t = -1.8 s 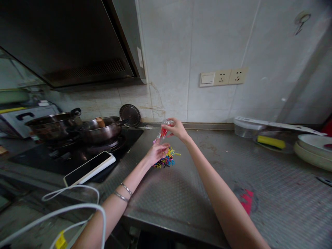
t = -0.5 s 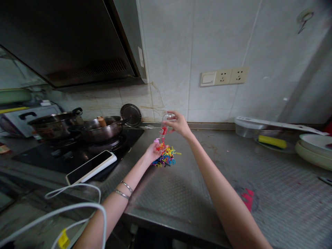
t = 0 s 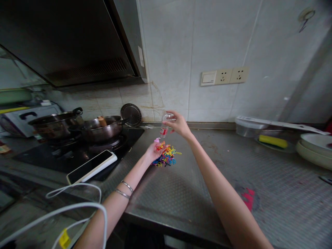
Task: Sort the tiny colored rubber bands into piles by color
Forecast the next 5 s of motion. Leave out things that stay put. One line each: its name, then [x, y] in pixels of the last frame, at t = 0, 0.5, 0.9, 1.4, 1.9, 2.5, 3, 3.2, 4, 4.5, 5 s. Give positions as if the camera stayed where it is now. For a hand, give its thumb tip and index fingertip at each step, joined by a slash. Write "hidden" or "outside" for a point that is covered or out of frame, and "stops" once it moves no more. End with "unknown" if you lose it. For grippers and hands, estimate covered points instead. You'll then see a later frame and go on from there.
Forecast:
small clear plastic bottle: [166, 124] [164, 124] [165, 125] [165, 125] [169, 123] [167, 126] [166, 127] [166, 128] [180, 133] [181, 139] [182, 138]
bunch of red rubber bands: [163, 133] [161, 147] [160, 147] [158, 145] [163, 152] [163, 152] [163, 152] [163, 152] hidden hidden hidden
left hand: [161, 143]/[161, 142] [160, 142]/[163, 142] [160, 142]/[163, 142] [160, 140]/[161, 142] [163, 143]/[163, 140] [161, 142]/[160, 139] [160, 142]/[160, 138] [158, 143]/[160, 139] [158, 143]/[159, 139] [164, 144]/[165, 142] [166, 158]/[170, 150]
right hand: [164, 123]/[166, 112] [162, 125]/[163, 113] [164, 124]/[165, 112] [164, 122]/[168, 113] [169, 118]/[173, 111] [165, 124]/[168, 114] [165, 123]/[168, 115] [165, 123]/[168, 115] [183, 128]/[188, 126] [191, 136]/[194, 135] [192, 136]/[194, 135]

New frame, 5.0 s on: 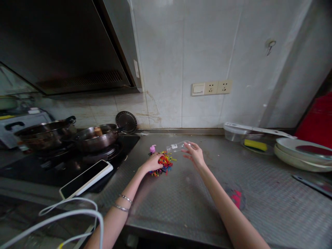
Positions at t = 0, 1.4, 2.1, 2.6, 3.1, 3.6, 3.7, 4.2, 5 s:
small clear plastic bottle: [177, 146] [175, 148] [176, 147] [176, 148] [175, 148] [175, 149] [175, 148] [169, 147] [168, 149]
pink bottle cap: [153, 149] [153, 149] hidden hidden [154, 151] [153, 147] [153, 146] [157, 137] [163, 139]
pile of multicolored rubber bands: [162, 164] [157, 169] stops
left hand: [162, 166]/[166, 157] [164, 166]/[167, 156] [162, 149]/[163, 152] [158, 149]/[160, 148] [155, 147]/[156, 145] [155, 150]/[156, 147] [155, 148]/[155, 145] [158, 135]/[157, 132] [164, 141]/[163, 134]
right hand: [186, 143]/[187, 142] [184, 144]/[186, 143] [184, 144]/[186, 142] [184, 145]/[186, 143] [184, 145]/[185, 143] [185, 146]/[185, 146] [185, 147]/[184, 147] [178, 149]/[176, 151] [175, 154]/[172, 152]

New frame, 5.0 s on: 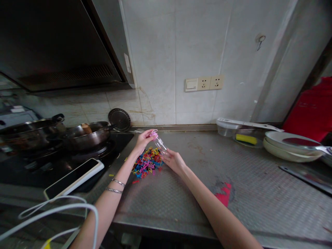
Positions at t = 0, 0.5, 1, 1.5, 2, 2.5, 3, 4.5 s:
small clear plastic bottle: [161, 145] [159, 146] [160, 147] [160, 146] [161, 146] [161, 141] [162, 141] [148, 136]
pink bottle cap: [154, 135] [155, 134] [156, 135] [156, 134] [152, 134] [155, 130] [157, 129] [147, 127]
left hand: [156, 137]/[155, 130] [156, 137]/[159, 131] [157, 138]/[159, 132] [158, 138]/[158, 133] [157, 136]/[154, 135] [159, 136]/[158, 132] [164, 143]/[161, 137] [153, 141]/[147, 134]
right hand: [167, 151]/[164, 149] [165, 153]/[161, 152] [166, 152]/[161, 153] [166, 152]/[162, 151] [164, 153]/[168, 149] [165, 149]/[168, 147] [166, 149]/[167, 146] [173, 148]/[172, 145]

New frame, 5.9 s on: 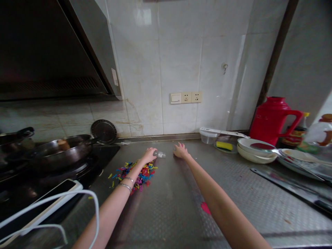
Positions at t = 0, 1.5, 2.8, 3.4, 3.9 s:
small clear plastic bottle: [159, 154] [152, 151] stops
left hand: [156, 157]/[158, 151] [150, 149]/[158, 151] [152, 153]/[155, 149] [155, 152]/[156, 148] [151, 153]/[156, 150]
right hand: [175, 151]/[174, 145] [160, 140]/[157, 136] [156, 141]/[153, 136] [155, 139]/[154, 135] [152, 140]/[151, 133]

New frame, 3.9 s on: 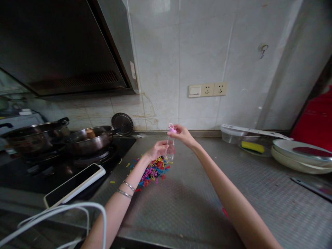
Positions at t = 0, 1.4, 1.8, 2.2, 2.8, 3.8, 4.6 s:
small clear plastic bottle: [170, 147] [162, 144] [153, 141] [145, 145] [145, 149] [142, 150] [142, 150]
pink bottle cap: [172, 131] [161, 131] [155, 132] [152, 141] [152, 147] stops
left hand: [168, 147]/[173, 144] [163, 144]/[164, 139] [157, 142]/[154, 138] [147, 148]/[146, 144] [149, 149]/[146, 140] [187, 169]/[189, 162] [181, 169]/[185, 169]
right hand: [169, 134]/[168, 127] [174, 125]/[170, 124] [173, 128]/[169, 128] [173, 131]/[168, 133] [172, 133]/[168, 137] [214, 165]/[216, 166] [213, 168]/[215, 169]

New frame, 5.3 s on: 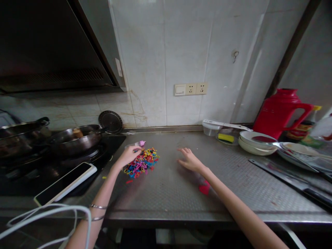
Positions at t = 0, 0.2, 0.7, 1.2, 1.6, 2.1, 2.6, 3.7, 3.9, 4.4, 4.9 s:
pile of multicolored rubber bands: [142, 162] [142, 162] [136, 163] [135, 161] [136, 160] [146, 147] [171, 144] [175, 150] stops
small bunch of multicolored rubber bands: hidden hidden hidden hidden hidden [136, 153] [136, 153] [136, 153] [129, 155] [129, 159] [135, 159]
left hand: [141, 151]/[143, 150] [127, 157]/[130, 156] [134, 166]/[133, 158] [137, 167]/[135, 160] [135, 164]/[135, 164] [143, 147]/[145, 146] [167, 144]/[167, 144] [123, 152]/[127, 151] [118, 158]/[123, 156] [132, 158]/[136, 155] [135, 155]/[138, 151]
right hand: [179, 160]/[177, 150] [161, 166]/[160, 153] [140, 161]/[142, 149] [137, 164]/[139, 157] [139, 162]/[139, 158] [149, 147]/[151, 146] [176, 142]/[177, 142] [147, 175]/[145, 157] [143, 167]/[145, 152] [139, 155]/[140, 157] [139, 154]/[139, 153]

